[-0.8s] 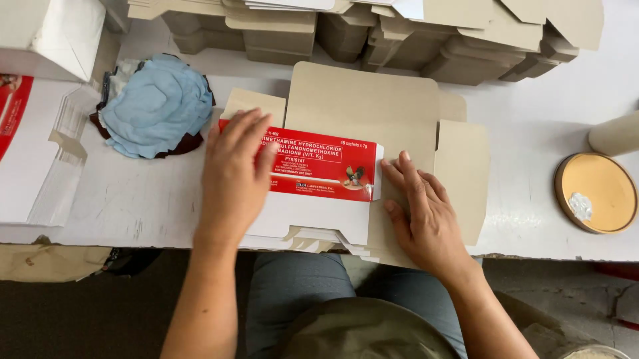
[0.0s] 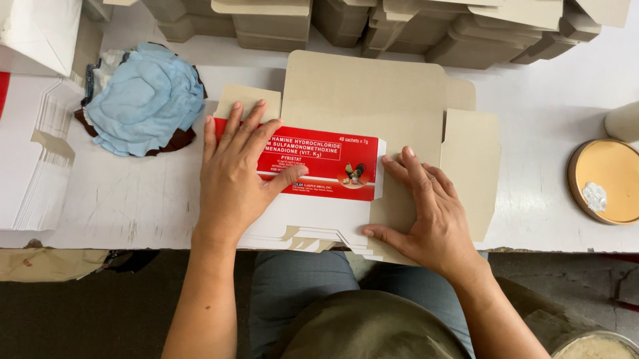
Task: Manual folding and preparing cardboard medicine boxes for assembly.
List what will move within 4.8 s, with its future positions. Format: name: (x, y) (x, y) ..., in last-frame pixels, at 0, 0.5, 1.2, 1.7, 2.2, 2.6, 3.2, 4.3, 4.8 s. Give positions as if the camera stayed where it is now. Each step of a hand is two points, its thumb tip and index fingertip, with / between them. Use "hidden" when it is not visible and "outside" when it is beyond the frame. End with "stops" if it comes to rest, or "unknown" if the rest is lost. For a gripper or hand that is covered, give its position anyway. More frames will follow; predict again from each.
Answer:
red and white cardboard medicine box: (341, 162) (345, 159) (326, 172) (328, 170) (345, 167) (338, 169) stops
left hand: (307, 173)/(275, 124) (321, 160)/(327, 113) (360, 159)/(344, 139) (360, 155)/(346, 138) (361, 152)/(353, 134) (359, 157)/(352, 142) (356, 153)/(349, 137) (356, 153)/(349, 138) (346, 155)/(347, 138)
right hand: (362, 235)/(411, 149) (362, 232)/(410, 145) (575, 210)/(636, 191) (572, 216)/(608, 197) (506, 201)/(526, 172) (393, 182)/(381, 151) (394, 192)/(376, 164) (415, 230)/(403, 208) (481, 217)/(553, 160)

